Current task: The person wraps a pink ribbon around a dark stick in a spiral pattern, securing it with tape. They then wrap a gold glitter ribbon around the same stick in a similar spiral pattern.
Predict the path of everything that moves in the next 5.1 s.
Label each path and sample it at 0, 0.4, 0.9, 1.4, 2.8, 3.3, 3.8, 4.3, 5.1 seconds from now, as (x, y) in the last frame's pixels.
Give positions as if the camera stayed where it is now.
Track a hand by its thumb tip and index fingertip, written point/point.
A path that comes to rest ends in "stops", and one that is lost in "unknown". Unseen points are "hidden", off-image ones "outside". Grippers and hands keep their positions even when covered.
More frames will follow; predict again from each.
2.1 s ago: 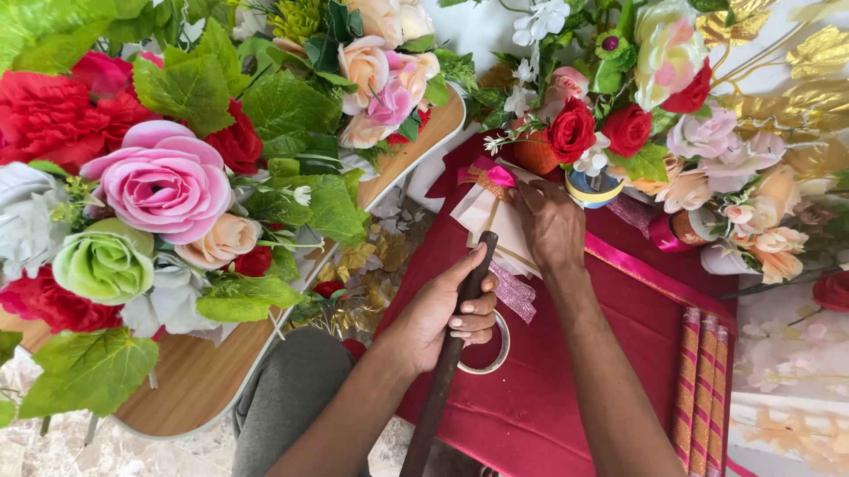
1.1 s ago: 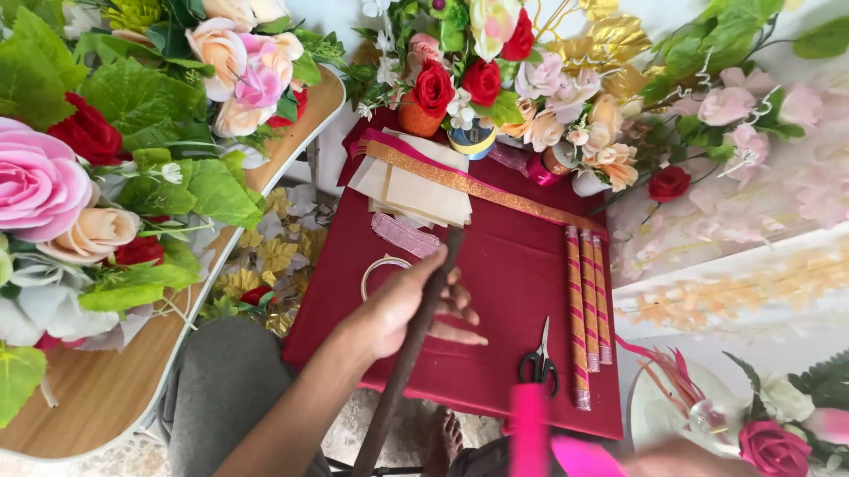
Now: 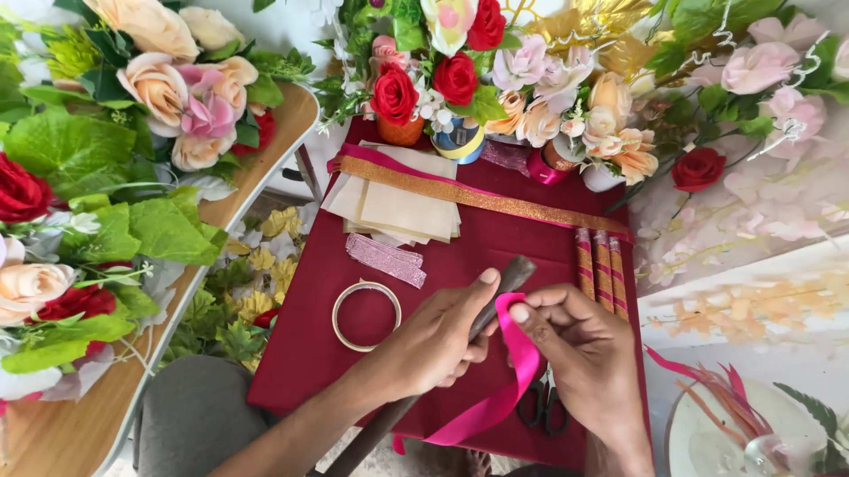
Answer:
dark wooden stick: (424, 371) (440, 380) (446, 382) (452, 369) (513, 411) (507, 422) (502, 409) stops
pink satin ribbon: (517, 382) (533, 379) (536, 376) (532, 374) (536, 423) (534, 448) (564, 462) (545, 445) (541, 443)
left hand: (495, 270)/(483, 337) (513, 295)/(543, 310) (529, 305)/(526, 331) (528, 306)/(549, 302) (580, 382)/(555, 421) (584, 411)/(572, 443) (563, 385)/(529, 424) (567, 393)/(547, 429) (576, 395)/(592, 392)
right hand: (516, 317)/(515, 308) (535, 311)/(537, 307) (541, 305)/(546, 315) (538, 304)/(544, 316) outside/(601, 464) (578, 417)/(578, 418) (598, 433)/(607, 424) (587, 390)/(589, 393) (588, 389)/(590, 392)

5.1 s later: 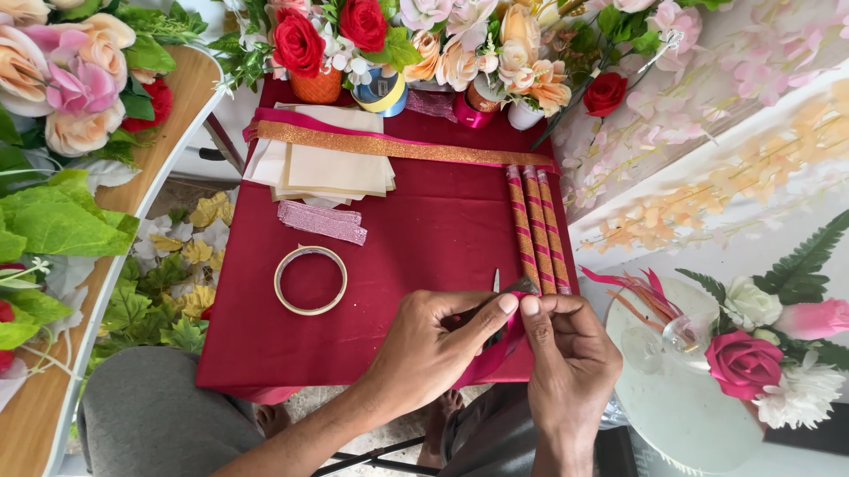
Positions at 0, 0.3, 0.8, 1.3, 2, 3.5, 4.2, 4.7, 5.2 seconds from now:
dark wooden stick: (451, 331) (456, 326) (458, 316) (464, 329) (458, 330) (377, 354) (374, 361) (372, 358) (368, 355)
pink satin ribbon: (491, 358) (490, 352) (505, 341) (501, 346) (496, 358) (513, 350) (529, 339) (523, 339) (498, 342)
small piece of clear tape: hidden hidden (680, 446) (687, 466) (703, 466) (530, 320) (531, 327) (532, 323) (522, 311)
left hand: (511, 305)/(529, 303) (516, 306)/(493, 349) (501, 308)/(464, 353) (496, 307)/(454, 360) (511, 330)/(519, 325) (522, 326)/(519, 346) (525, 334)/(457, 365) (524, 330)/(493, 358) (515, 317)/(443, 348)
right hand: (527, 304)/(530, 306) (530, 310)/(528, 311) (701, 453)/(692, 449) (699, 474)/outside (710, 466)/(705, 471) (533, 335)/(539, 338) (534, 329)/(537, 339) (529, 319)/(535, 328) (518, 318)/(522, 322)

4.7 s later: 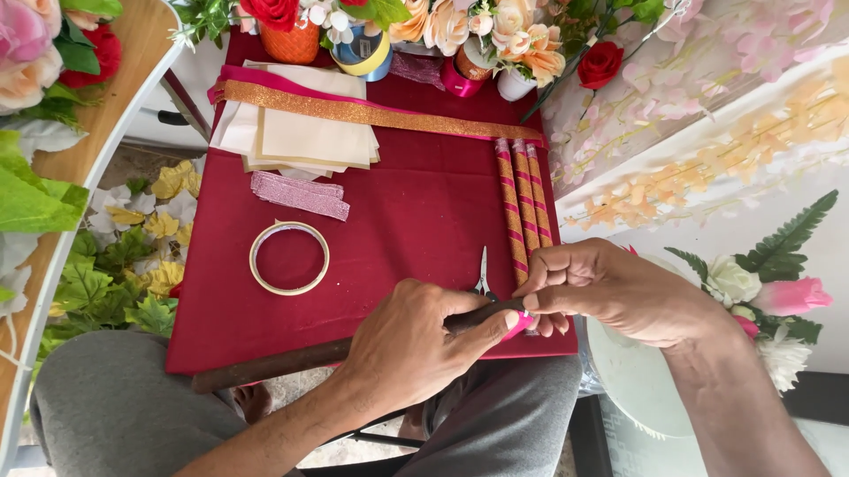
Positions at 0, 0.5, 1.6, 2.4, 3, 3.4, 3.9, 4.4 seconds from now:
dark wooden stick: (358, 347) (354, 344) (379, 307) (384, 306) (404, 296) (393, 291) stops
pink satin ribbon: (517, 326) (492, 329) (456, 270) (457, 271) (485, 266) (471, 266) stops
left hand: (520, 318)/(485, 345) (510, 304)/(435, 336) (412, 183)/(412, 262) (420, 194)/(405, 267) (442, 204)/(423, 288) (425, 191)/(405, 270) (417, 185)/(395, 264) (423, 198)/(393, 274)
right hand: (523, 304)/(529, 314) (511, 303)/(515, 308) (430, 227)/(426, 245) (433, 233)/(412, 245) (468, 222)/(456, 231) (452, 221)/(446, 239) (444, 220)/(449, 247) (442, 226)/(449, 252)

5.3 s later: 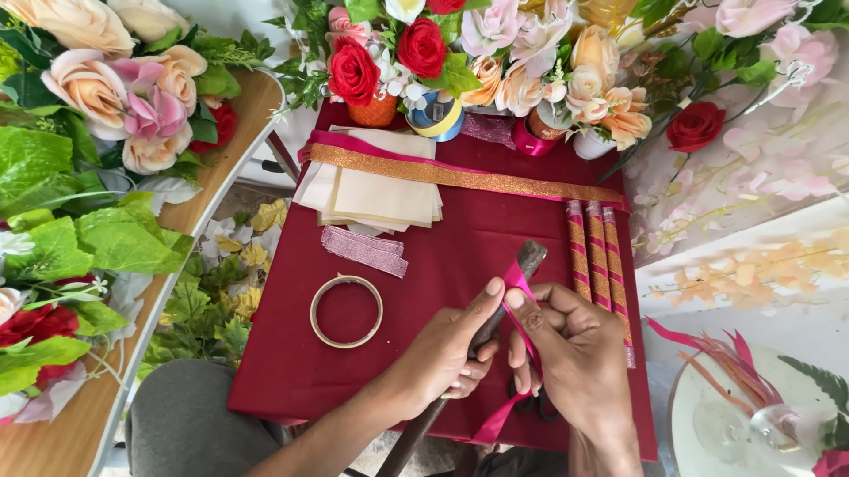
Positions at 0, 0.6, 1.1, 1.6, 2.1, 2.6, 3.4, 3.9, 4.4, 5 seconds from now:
dark wooden stick: (455, 364) (446, 352) (443, 346) (448, 343) (456, 331) (455, 331) (467, 339) (460, 334) stops
pink satin ribbon: (531, 350) (519, 345) (510, 340) (517, 334) (528, 325) (516, 327) (535, 330) (521, 331) (513, 319) (518, 322)
left hand: (497, 280)/(478, 355) (474, 258)/(460, 332) (462, 251)/(449, 324) (477, 245)/(452, 320) (492, 233)/(460, 304) (479, 242)/(454, 313) (498, 251)/(482, 334) (490, 254)/(468, 324) (480, 244)/(462, 314) (480, 244)/(459, 315)
right hand: (513, 296)/(501, 312) (501, 294)/(497, 317) (493, 291)/(497, 322) (498, 285)/(498, 315) (511, 272)/(514, 302) (497, 281)/(502, 309) (512, 281)/(499, 291) (503, 276)/(493, 283) (500, 278)/(502, 306) (501, 274)/(507, 305)

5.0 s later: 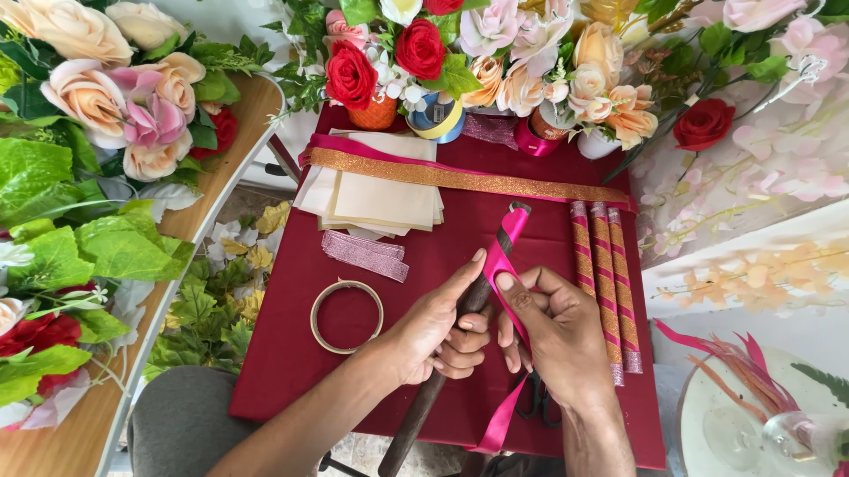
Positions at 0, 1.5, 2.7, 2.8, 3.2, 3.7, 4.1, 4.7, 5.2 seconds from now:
dark wooden stick: (455, 341) (457, 326) (458, 332) (458, 332) (471, 333) (475, 318) (468, 312) (471, 318) (471, 321)
left hand: (481, 248)/(460, 321) (478, 248)/(462, 315) (479, 245)/(463, 320) (478, 248)/(459, 320) (493, 251)/(486, 334) (499, 263)/(473, 329) (483, 248)/(464, 315) (484, 254)/(460, 323) (486, 262)/(458, 329)
right hand: (502, 279)/(508, 311) (504, 277)/(506, 296) (497, 279)/(500, 306) (497, 281)/(500, 302) (509, 283)/(499, 294) (511, 276)/(500, 283) (509, 281)/(512, 309) (504, 285)/(513, 318) (503, 293)/(501, 290)

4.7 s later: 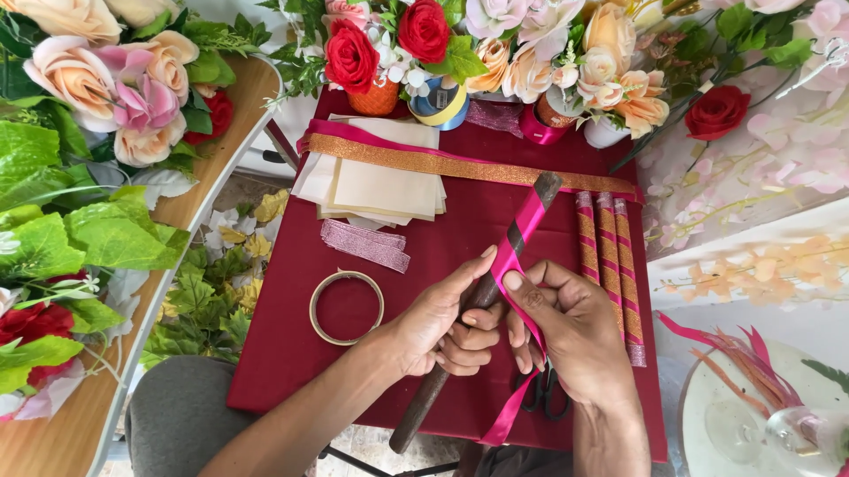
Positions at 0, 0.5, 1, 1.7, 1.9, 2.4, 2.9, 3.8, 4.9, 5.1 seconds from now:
dark wooden stick: (474, 311) (474, 314) (500, 303) (480, 297) (478, 293) (479, 300) (479, 305) (499, 289) (486, 287) (489, 291)
pink satin ribbon: (527, 318) (523, 321) (538, 314) (523, 309) (520, 304) (516, 304) (513, 307) (526, 302) (509, 295) (509, 298)
left hand: (488, 246)/(463, 316) (490, 254)/(460, 322) (508, 259)/(499, 332) (489, 244)/(472, 313) (485, 240)/(470, 308) (479, 233)/(469, 316) (490, 244)/(462, 320) (506, 258)/(480, 330) (490, 244)/(470, 318) (492, 249)/(468, 322)
right hand: (508, 278)/(517, 312) (507, 286)/(505, 283) (524, 273)/(518, 284) (514, 273)/(513, 296) (512, 273)/(511, 301) (510, 274)/(514, 302) (507, 283)/(502, 278) (519, 271)/(511, 280) (508, 277)/(512, 308) (508, 281)/(492, 272)

